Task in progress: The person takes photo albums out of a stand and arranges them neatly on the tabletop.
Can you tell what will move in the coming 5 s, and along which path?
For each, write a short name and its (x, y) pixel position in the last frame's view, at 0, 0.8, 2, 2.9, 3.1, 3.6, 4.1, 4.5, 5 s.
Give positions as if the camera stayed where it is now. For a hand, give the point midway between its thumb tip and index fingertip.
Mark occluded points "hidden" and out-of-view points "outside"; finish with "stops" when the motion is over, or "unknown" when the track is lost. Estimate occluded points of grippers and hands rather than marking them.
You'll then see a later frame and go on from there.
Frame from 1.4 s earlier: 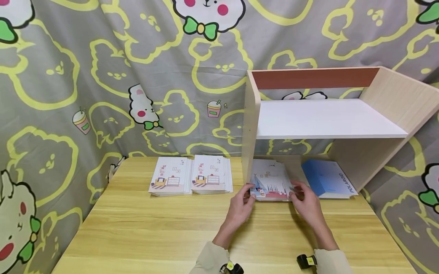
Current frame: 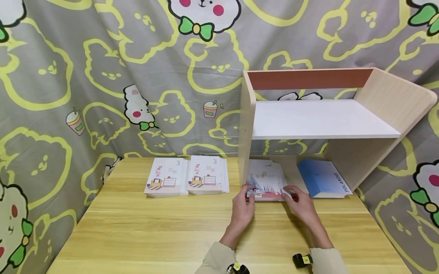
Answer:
white photo album with tent illustration: (266, 180) (267, 182) (271, 182) (274, 182) (275, 182) (278, 181) (279, 180) stops
left hand: (255, 192) (255, 195) (259, 197) (262, 197) (263, 198) (265, 198) stops
right hand: (285, 193) (285, 196) (289, 198) (292, 199) (294, 199) (297, 198) (298, 195) (298, 193) (302, 194)

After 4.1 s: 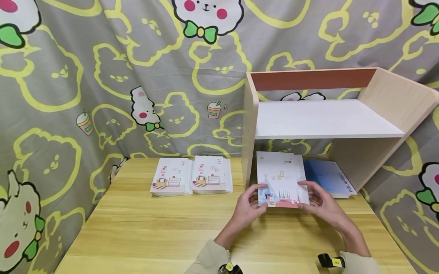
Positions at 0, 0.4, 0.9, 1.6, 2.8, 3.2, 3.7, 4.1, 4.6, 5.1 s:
white photo album with tent illustration: (282, 180) (281, 178) (284, 178) (289, 177) (290, 170) (286, 167) (284, 165) (278, 166) (269, 167) (259, 172)
left hand: (269, 197) (269, 196) (271, 198) (274, 199) (270, 196) (263, 191) (258, 187) (253, 187) (246, 188) (235, 188)
right hand: (301, 195) (301, 192) (305, 194) (311, 193) (314, 190) (311, 187) (308, 186) (303, 186) (295, 187) (284, 188)

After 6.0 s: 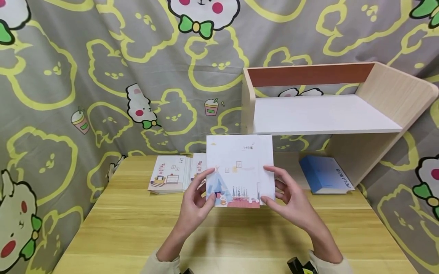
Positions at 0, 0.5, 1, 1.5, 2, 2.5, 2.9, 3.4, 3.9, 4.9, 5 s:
white photo album with tent illustration: (240, 171) (231, 173) (222, 176) (212, 179) (203, 185) (198, 189) (193, 191) (186, 194) (181, 198) (173, 210) (173, 211)
left hand: (215, 184) (206, 184) (196, 187) (187, 190) (180, 196) (175, 200) (171, 201) (164, 202) (158, 203) (154, 211) (153, 212)
right hand: (265, 185) (255, 186) (244, 189) (233, 191) (223, 194) (217, 197) (212, 199) (204, 203) (198, 206) (191, 216) (190, 217)

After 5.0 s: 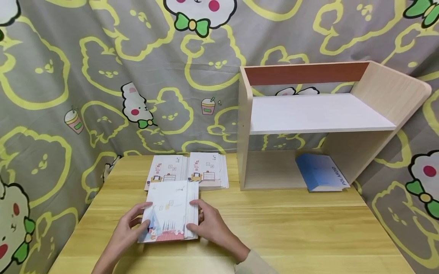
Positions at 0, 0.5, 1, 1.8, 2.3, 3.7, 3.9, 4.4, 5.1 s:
white photo album with tent illustration: (170, 211) (166, 214) (161, 217) stops
left hand: (150, 213) (146, 218) (141, 219) (139, 221) (139, 223) (150, 208) (155, 200) (171, 191) (187, 178)
right hand: (188, 217) (183, 221) (178, 222) (177, 223) (176, 225) (191, 218) (195, 213) (208, 202) (230, 186)

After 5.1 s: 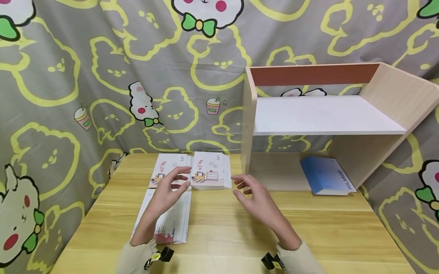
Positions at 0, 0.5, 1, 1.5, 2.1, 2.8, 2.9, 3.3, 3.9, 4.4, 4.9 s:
left hand: (190, 177) (204, 174) (217, 173) (231, 175) (242, 181) (261, 182) (264, 182) (274, 178) (293, 178) (304, 183) (313, 185)
right hand: (232, 187) (244, 185) (258, 178) (265, 176) (269, 176) (292, 171) (297, 170) (310, 170) (331, 173) (346, 180) (360, 187)

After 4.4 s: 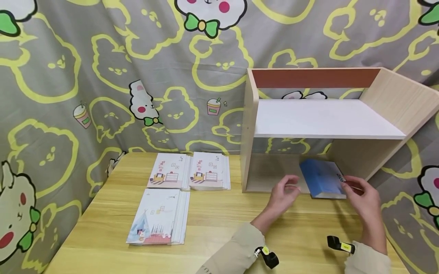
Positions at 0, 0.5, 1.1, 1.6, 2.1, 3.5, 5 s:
left hand: (303, 186) (312, 187) (317, 190) (321, 188) (321, 187) (321, 186) (312, 184)
right hand: (345, 183) (359, 190) (357, 193) (354, 193) (350, 194) (342, 196) (333, 190)

